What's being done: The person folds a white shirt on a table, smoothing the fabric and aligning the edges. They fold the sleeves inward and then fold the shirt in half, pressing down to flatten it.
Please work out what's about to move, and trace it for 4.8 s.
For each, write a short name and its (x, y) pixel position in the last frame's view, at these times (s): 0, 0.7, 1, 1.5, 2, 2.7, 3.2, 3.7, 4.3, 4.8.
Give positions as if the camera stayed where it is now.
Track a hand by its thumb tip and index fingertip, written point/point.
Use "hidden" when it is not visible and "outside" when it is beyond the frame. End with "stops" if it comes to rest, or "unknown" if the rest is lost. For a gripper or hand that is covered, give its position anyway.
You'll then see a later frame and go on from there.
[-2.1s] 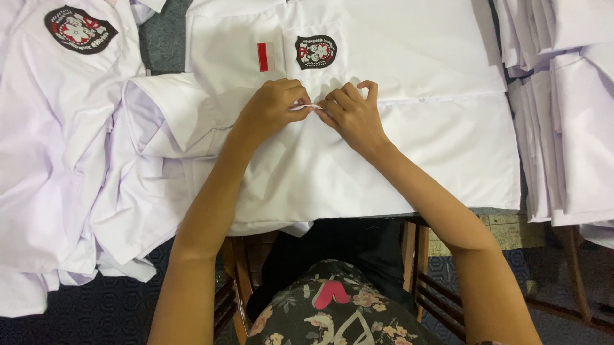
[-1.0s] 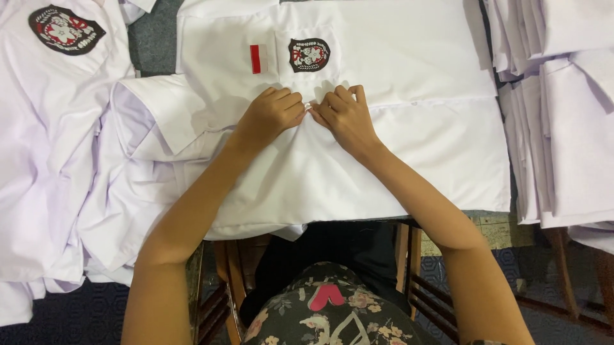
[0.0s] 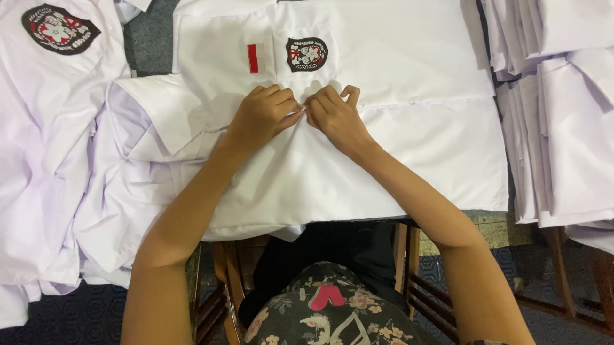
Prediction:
left hand: (301, 110)/(293, 111) (301, 111)/(297, 106) (301, 111)/(297, 108) (292, 117)/(298, 115) (287, 121)/(288, 118) (336, 116)/(334, 108) (350, 103)/(348, 107) (353, 92)/(350, 101) (354, 95)/(354, 98) (355, 97)/(353, 100)
right hand: (310, 106)/(314, 110) (311, 103)/(316, 107) (310, 106)/(314, 107) (338, 111)/(330, 108) (390, 110)/(378, 105) (374, 109)/(373, 99) (368, 103)/(371, 102) (361, 109)/(366, 106) stops

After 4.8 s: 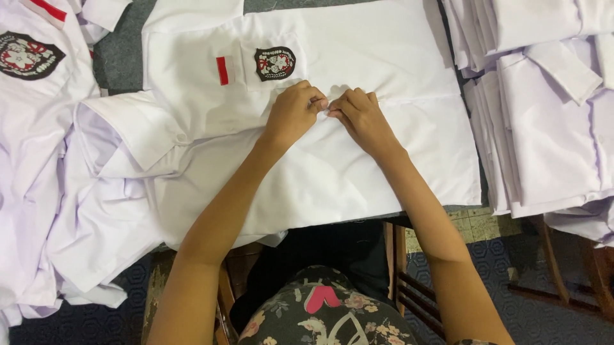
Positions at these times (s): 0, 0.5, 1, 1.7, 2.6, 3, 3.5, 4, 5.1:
left hand: (325, 103)/(324, 105) (322, 109)/(324, 105) (324, 110)/(322, 105) (325, 108)/(323, 104) (322, 111)/(316, 115) (323, 112)/(316, 114) (325, 111)/(318, 115) (318, 115)/(312, 115) (374, 98)/(372, 103)
right hand: (330, 114)/(334, 111) (331, 110)/(336, 109) (331, 109)/(337, 107) (329, 113)/(334, 107) (328, 109)/(331, 109) (329, 107)/(334, 113) (334, 113)/(334, 113) (379, 98)/(375, 99) (438, 94)/(429, 86)

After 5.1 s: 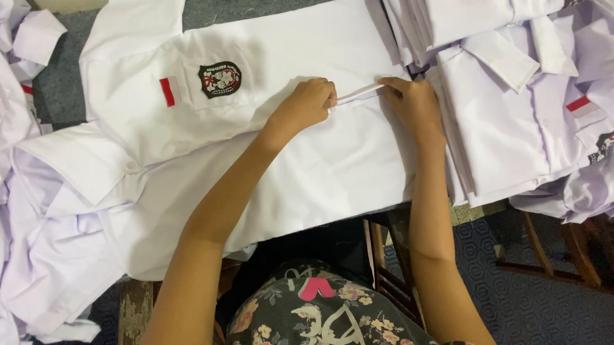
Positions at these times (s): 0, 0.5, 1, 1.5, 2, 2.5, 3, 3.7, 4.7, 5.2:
left hand: (328, 101)/(327, 107) (330, 101)/(330, 103) (333, 100)/(334, 99) (332, 98)/(334, 99) (331, 101)/(333, 103) (330, 108)/(332, 102) (330, 107)/(328, 108) (330, 107)/(325, 105) (330, 105)/(323, 111) (327, 116)/(323, 108)
right hand: (391, 91)/(381, 84) (344, 113)/(341, 108) (336, 113)/(339, 105) (335, 107)/(339, 104) (334, 105)/(339, 105) (336, 106)/(341, 104) (335, 107)/(337, 101) (335, 111)/(339, 106) (332, 110)/(339, 109) (333, 109)/(333, 108)

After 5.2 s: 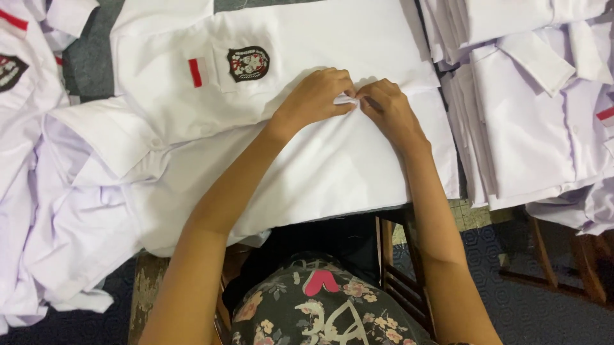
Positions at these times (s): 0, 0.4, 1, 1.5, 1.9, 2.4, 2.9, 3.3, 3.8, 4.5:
white uniform shirt with pocket crest: (285, 114) (283, 112) (282, 115) (283, 117) (281, 119) (282, 118) (279, 120) (274, 125) (275, 123) (278, 120)
left hand: (353, 107)/(350, 99) (216, 119)/(207, 100) (99, 124)/(94, 156) (91, 186)/(92, 196) (147, 221)/(134, 250) (153, 245)/(155, 236) (155, 251)/(133, 263) (96, 184)/(66, 166) (50, 150)/(65, 134) (189, 176)/(182, 151)
right hand: (359, 101)/(360, 100) (372, 118)/(360, 107) (379, 143)/(377, 115) (400, 145)/(394, 127) (439, 169)/(441, 157) (453, 187)/(466, 190) (451, 191)/(466, 195) (333, 208)/(322, 202) (156, 266)/(129, 232) (213, 192)/(198, 171)

